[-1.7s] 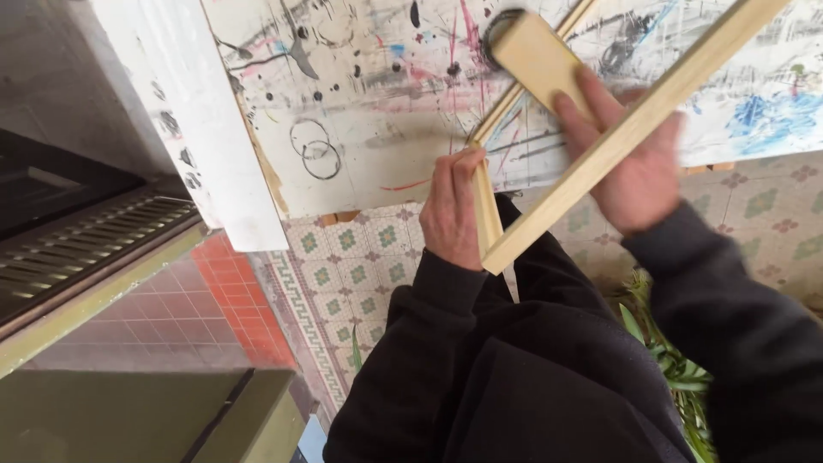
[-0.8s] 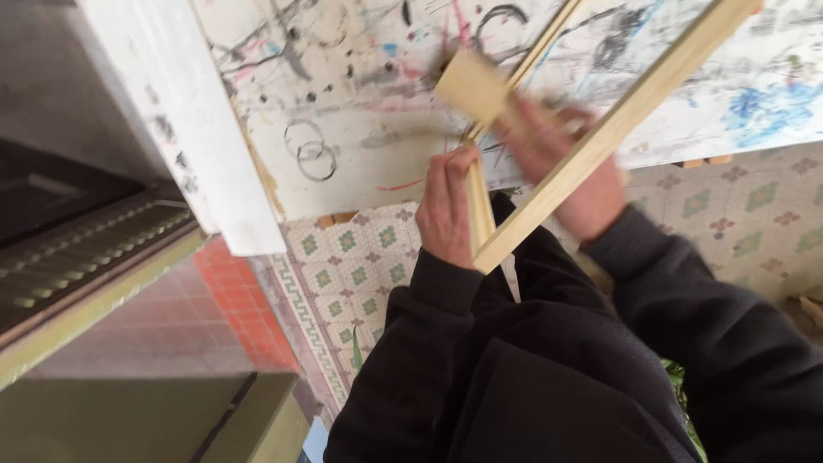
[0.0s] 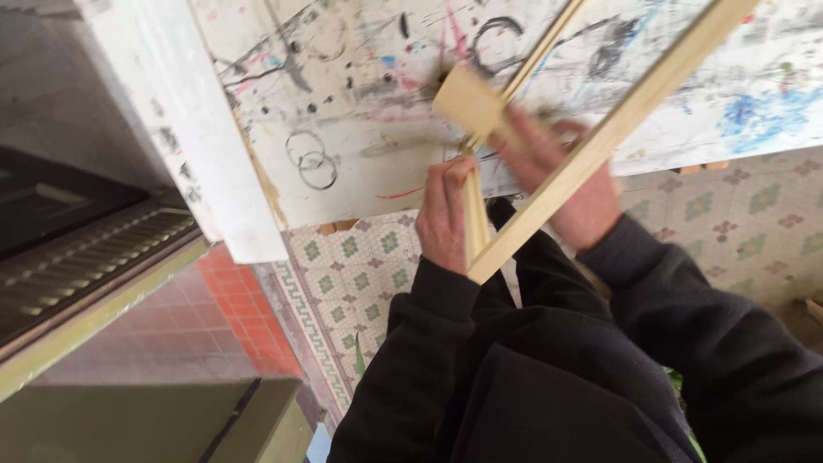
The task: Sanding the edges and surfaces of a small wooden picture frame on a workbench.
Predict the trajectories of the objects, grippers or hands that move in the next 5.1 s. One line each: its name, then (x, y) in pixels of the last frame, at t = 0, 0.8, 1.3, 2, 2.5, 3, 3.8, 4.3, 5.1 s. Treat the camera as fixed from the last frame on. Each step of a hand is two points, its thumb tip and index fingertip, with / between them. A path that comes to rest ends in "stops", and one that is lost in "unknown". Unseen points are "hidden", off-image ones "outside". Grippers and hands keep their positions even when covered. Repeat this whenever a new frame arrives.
light wooden picture frame: (589, 122) (594, 124) (604, 116) (592, 118) (602, 107) (562, 103) (576, 106) (561, 110) (583, 104)
wooden sanding block: (525, 144) (541, 126) (567, 141) (537, 109) (572, 124) (554, 93) (549, 110) (546, 79) (641, 26)
left hand: (469, 186)/(474, 160) (467, 189)/(468, 165) (469, 186)/(468, 162) (472, 190)/(470, 163) (474, 169)/(473, 159) (479, 152)/(470, 141) (482, 132)/(481, 110) (479, 135)/(477, 114) (486, 135)/(483, 113)
right hand: (527, 161)/(510, 136) (535, 155)/(518, 131) (549, 162)/(537, 129) (527, 145)/(517, 132) (544, 137)/(529, 113) (539, 132)/(528, 89) (560, 107)/(538, 85) (546, 100)/(536, 71) (589, 83)/(583, 46)

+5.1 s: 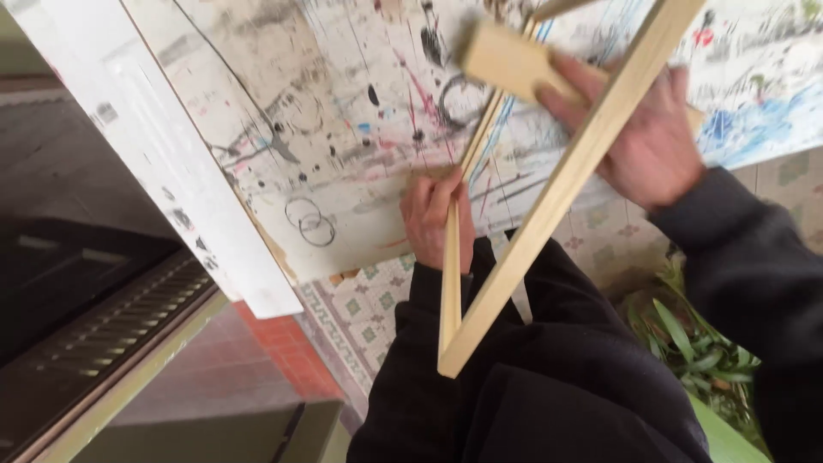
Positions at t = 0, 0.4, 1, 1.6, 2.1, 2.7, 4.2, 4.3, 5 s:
light wooden picture frame: (547, 152) (518, 154) (521, 162) (500, 174) (508, 169) (509, 176) (520, 162) (521, 156) (517, 164)
wooden sanding block: (579, 87) (531, 137) (534, 117) (551, 122) (552, 108) (561, 125) (594, 86) (562, 82) (573, 121)
right hand: (541, 143)/(529, 111) (539, 152)/(518, 127) (540, 135)/(514, 107) (554, 138)/(524, 107) (563, 136)/(533, 105) (568, 135)/(537, 106) (563, 133)/(537, 100) (545, 129)/(525, 89) (571, 125)/(540, 105)

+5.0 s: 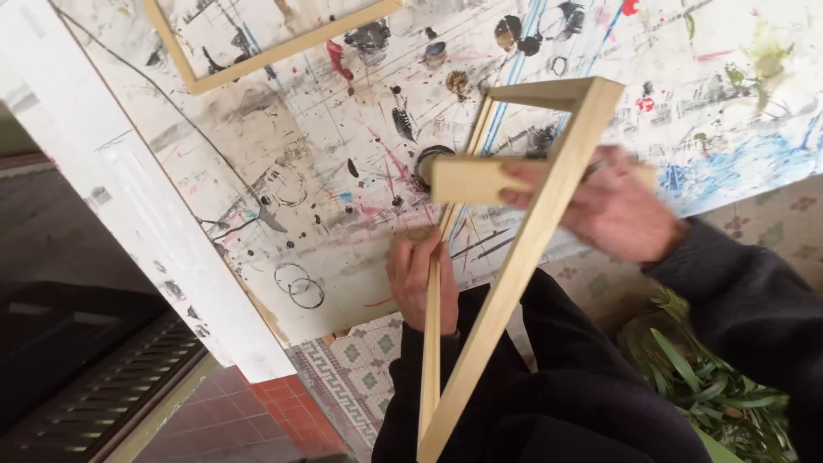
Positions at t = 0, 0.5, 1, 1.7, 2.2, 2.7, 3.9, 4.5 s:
light wooden picture frame: (495, 221) (488, 219) (488, 223) (507, 211) (509, 202) (400, 211) (347, 171) (361, 161)
wooden sanding block: (543, 184) (523, 167) (531, 156) (581, 141) (537, 185) (528, 171) (550, 142) (563, 127)
left hand: (447, 248)/(440, 231) (444, 248)/(436, 231) (444, 250)/(437, 233) (445, 247)/(440, 230) (442, 247)/(435, 229) (439, 270)/(422, 246) (427, 251)/(415, 252) (430, 249)/(418, 250)
right hand: (542, 186)/(511, 171) (529, 189)/(502, 161) (539, 186)/(508, 161) (557, 185)/(531, 162) (527, 207)/(506, 190) (536, 197)/(504, 177) (542, 170)/(516, 150) (547, 166)/(518, 147)

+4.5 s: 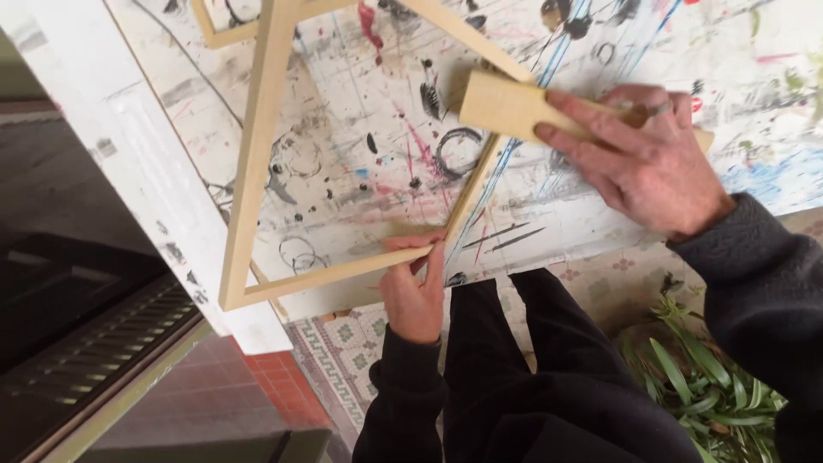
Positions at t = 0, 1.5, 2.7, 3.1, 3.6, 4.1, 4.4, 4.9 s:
light wooden picture frame: (366, 148) (367, 157) (374, 168) (370, 171) (373, 173) (369, 177) (370, 177) (377, 168)
wooden sanding block: (585, 125) (529, 137) (514, 188) (498, 237) (483, 231) (492, 216) (495, 207) (511, 217)
left hand: (434, 246)/(422, 246) (432, 244)/(421, 243) (440, 240)/(380, 209) (441, 236)/(365, 208) (448, 234)/(370, 206) (434, 242)/(371, 205) stops
right hand: (564, 166)/(535, 144) (521, 174)/(505, 162) (512, 218)/(495, 201) (504, 247)/(493, 228) (498, 264)/(480, 239) (488, 258)/(474, 229) (498, 251)/(481, 231) (502, 258)/(490, 234)

